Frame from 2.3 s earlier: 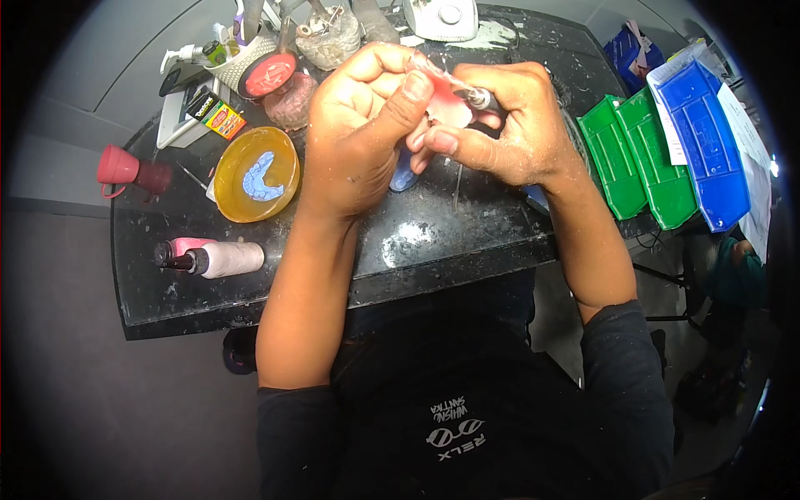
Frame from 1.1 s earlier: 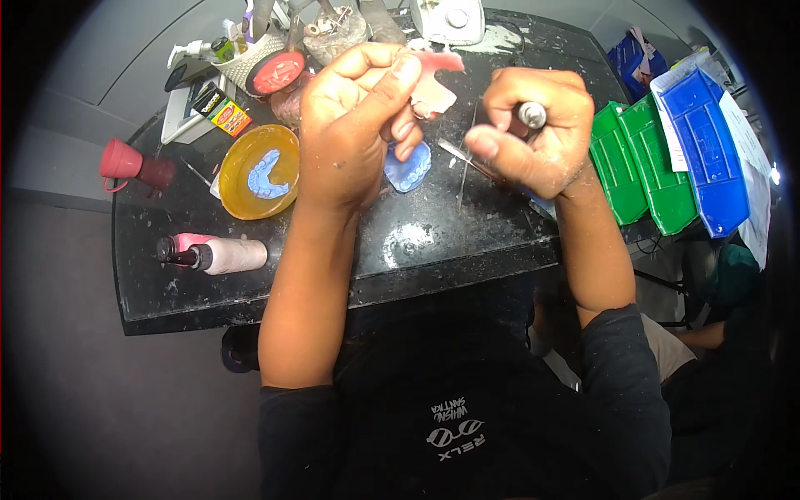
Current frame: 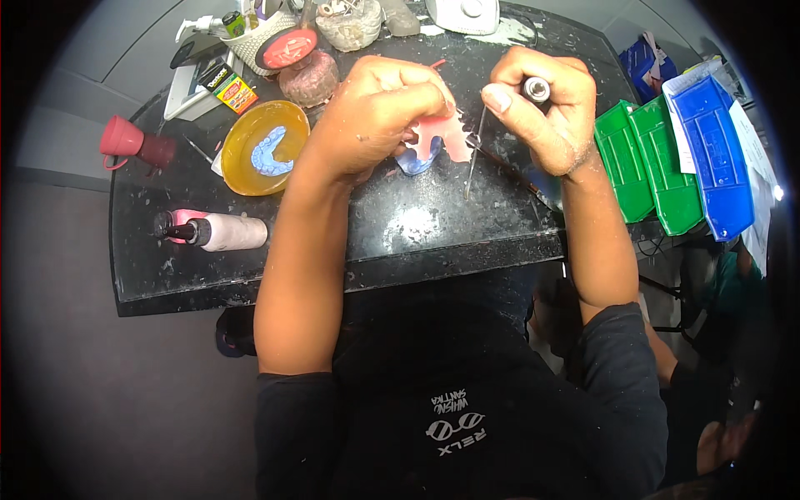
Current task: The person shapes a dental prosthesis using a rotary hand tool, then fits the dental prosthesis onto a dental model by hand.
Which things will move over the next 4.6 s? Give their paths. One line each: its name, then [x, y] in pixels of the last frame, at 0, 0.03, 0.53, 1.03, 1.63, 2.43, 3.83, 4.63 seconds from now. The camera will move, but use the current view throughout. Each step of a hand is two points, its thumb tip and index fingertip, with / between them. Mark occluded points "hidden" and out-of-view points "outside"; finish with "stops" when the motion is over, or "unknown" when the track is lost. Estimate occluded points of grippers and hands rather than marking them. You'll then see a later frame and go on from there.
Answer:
pink dental prosthesis with wire clasps: [440, 134] [440, 134] [429, 136] [425, 88] [448, 59] [452, 54] [428, 56] [431, 91]
rotary hand tool: [536, 90] [536, 90] [534, 90] [538, 99] [537, 65] [548, 66] [551, 70] [527, 91]
left hand: [443, 100]/[452, 115] [443, 100]/[451, 115] [430, 99]/[440, 119] [411, 53]/[444, 93] [435, 45]/[446, 37] [433, 55]/[431, 25] [393, 27]/[431, 22] [425, 61]/[468, 65]
right hand: [487, 91]/[508, 99] [487, 91]/[508, 99] [484, 92]/[507, 100] [467, 88]/[457, 70] [481, 51]/[470, 55] [476, 57]/[469, 48] [480, 68]/[488, 41] [466, 79]/[460, 65]

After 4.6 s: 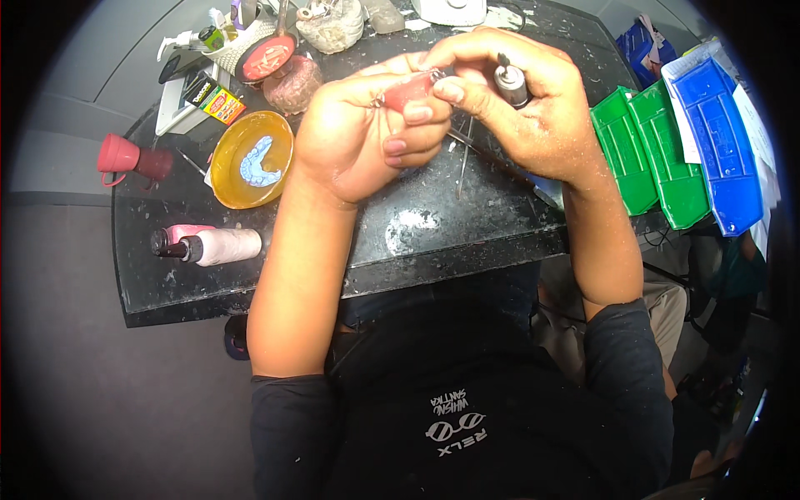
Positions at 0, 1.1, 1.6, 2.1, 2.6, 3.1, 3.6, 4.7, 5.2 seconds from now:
pink dental prosthesis with wire clasps: [409, 91] [436, 41] [438, 39] [441, 32] [427, 46] [425, 37] [428, 41] [428, 45] [424, 39]
rotary hand tool: [511, 84] [559, 67] [552, 66] [552, 68] [527, 86] [494, 30] [461, 54] [459, 60] [463, 62]
left hand: [401, 61]/[447, 60] [426, 57]/[428, 37] [438, 67]/[430, 31] [434, 55]/[417, 15] [449, 57]/outside [416, 44]/outside [434, 59]/[399, 0] [448, 63]/outside [445, 65]/outside
right hand: [445, 76]/[438, 61] [479, 52]/[477, 27] [479, 55]/[476, 33] [472, 52]/[474, 29] [463, 70]/[458, 43] [489, 45]/outside [456, 59]/[440, 8] [457, 67]/[443, 21] [462, 69]/[447, 24]

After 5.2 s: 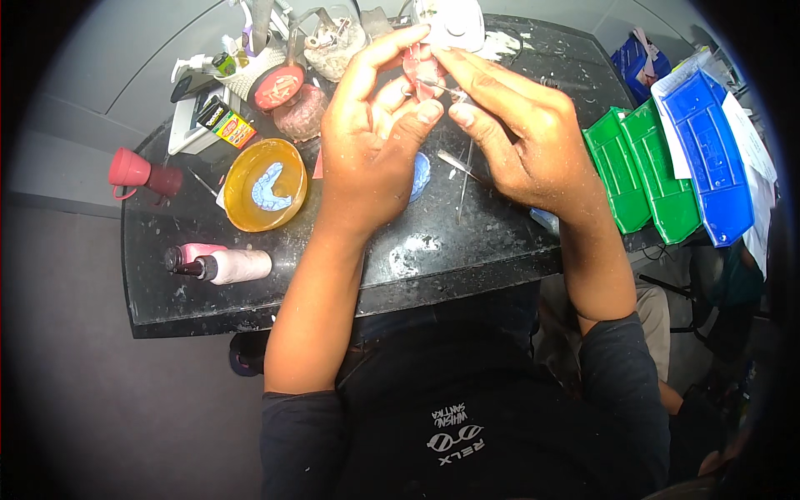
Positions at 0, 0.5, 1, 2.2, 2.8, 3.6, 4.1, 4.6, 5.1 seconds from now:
pink dental prosthesis with wire clasps: [424, 75] [432, 79] [435, 86] [422, 83] [424, 90] [425, 91] [426, 91] [425, 88] [433, 81]
rotary hand tool: [460, 96] [470, 84] [465, 86] [479, 78] [468, 85] [470, 86] [470, 87] [471, 81] [485, 72]
left hand: [443, 100]/[418, 30] [446, 98]/[420, 32] [453, 99]/[427, 34] [394, 74]/[433, 48] [425, 82]/[432, 48] unknown
right hand: [459, 103]/[445, 60] [466, 94]/[447, 49] [461, 92]/[445, 46] [474, 84]/[457, 41] [470, 91]/[450, 49] [475, 96]/[450, 62] [467, 95]/[448, 53] [470, 91]/[453, 48] [476, 80]/[461, 34]

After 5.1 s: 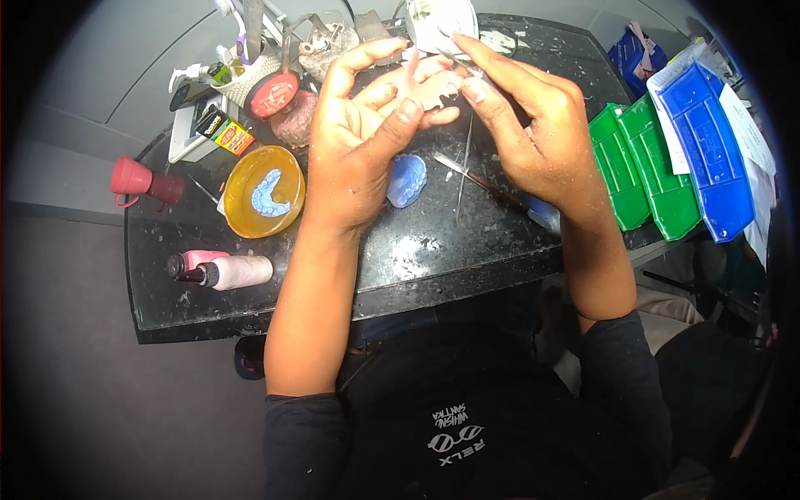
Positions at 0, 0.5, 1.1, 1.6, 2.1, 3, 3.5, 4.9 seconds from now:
pink dental prosthesis with wire clasps: [425, 85] [429, 88] [449, 100] [447, 95] [426, 84] [425, 85] [425, 85] [413, 88]
rotary hand tool: [476, 74] [507, 93] [508, 99] [492, 100] [481, 102] [477, 108] stops
left hand: [420, 94]/[397, 39] [413, 89]/[392, 58] [454, 126]/[428, 60] [460, 124]/[437, 48] [441, 117]/[411, 40] [438, 113]/[407, 41] [439, 114]/[407, 44] [438, 122]/[384, 54]
right hand: [467, 81]/[451, 36] [455, 89]/[459, 60] [458, 83]/[450, 58] [455, 117]/[443, 41] [432, 162]/[469, 99] [436, 147]/[462, 95] [435, 146]/[466, 100] [420, 142]/[460, 115]

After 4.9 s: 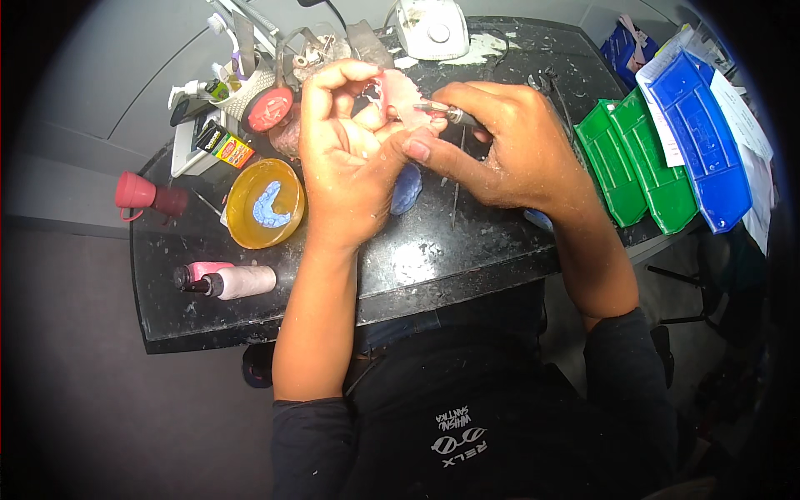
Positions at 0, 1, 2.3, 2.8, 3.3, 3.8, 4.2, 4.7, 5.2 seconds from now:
pink dental prosthesis with wire clasps: [401, 97] [397, 96] [407, 98] [407, 97] [405, 92] [419, 114] stops
rotary hand tool: [461, 117] [466, 117] [463, 120] [462, 122] [481, 110] [466, 119] [459, 123] [460, 124] [474, 120]
left hand: [428, 129]/[372, 66] [426, 128]/[369, 66] [430, 132]/[381, 59] [431, 129]/[384, 60] [415, 117]/[390, 50] [382, 97]/[429, 103] stops
right hand: [411, 150]/[451, 121] [413, 150]/[448, 120] [415, 154]/[453, 119] [415, 155]/[454, 119] [425, 150]/[458, 106] [418, 160]/[465, 119] [413, 158]/[465, 122] [428, 152]/[453, 111] [428, 149]/[463, 116]

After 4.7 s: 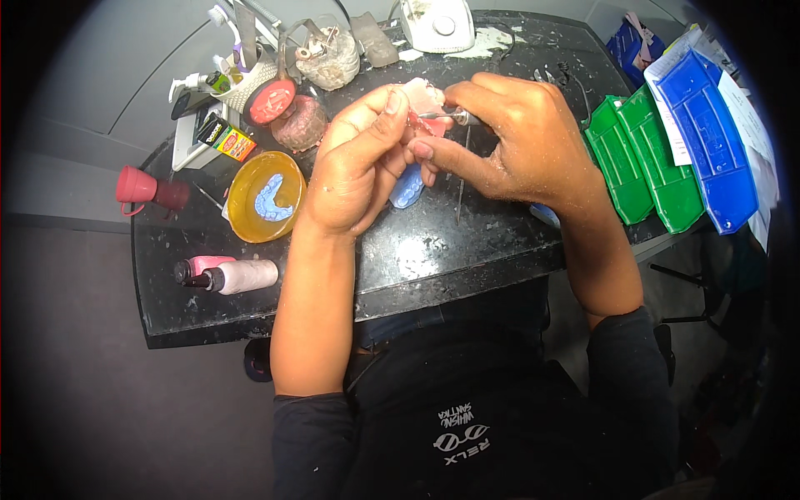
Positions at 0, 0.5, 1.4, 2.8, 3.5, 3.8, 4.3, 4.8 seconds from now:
pink dental prosthesis with wire clasps: [425, 106] [424, 104] [401, 134] [417, 135] [417, 135] [417, 135] [413, 131] [414, 123]
rotary hand tool: [466, 117] [481, 113] [492, 107] [476, 132] [476, 132] [476, 132] [504, 112] [506, 105]
left hand: [391, 89]/[435, 95] [388, 87]/[436, 93] [344, 74]/[449, 97] [422, 99]/[423, 104] [420, 96]/[422, 104] [418, 96]/[420, 103] [404, 97]/[410, 85] [421, 97]/[425, 93]
right hand: [433, 146]/[458, 104] [433, 142]/[469, 109] [438, 136]/[459, 106] [430, 170]/[442, 140] [433, 170]/[443, 140] [434, 171]/[441, 141] [454, 121]/[459, 130] [451, 120]/[452, 112]

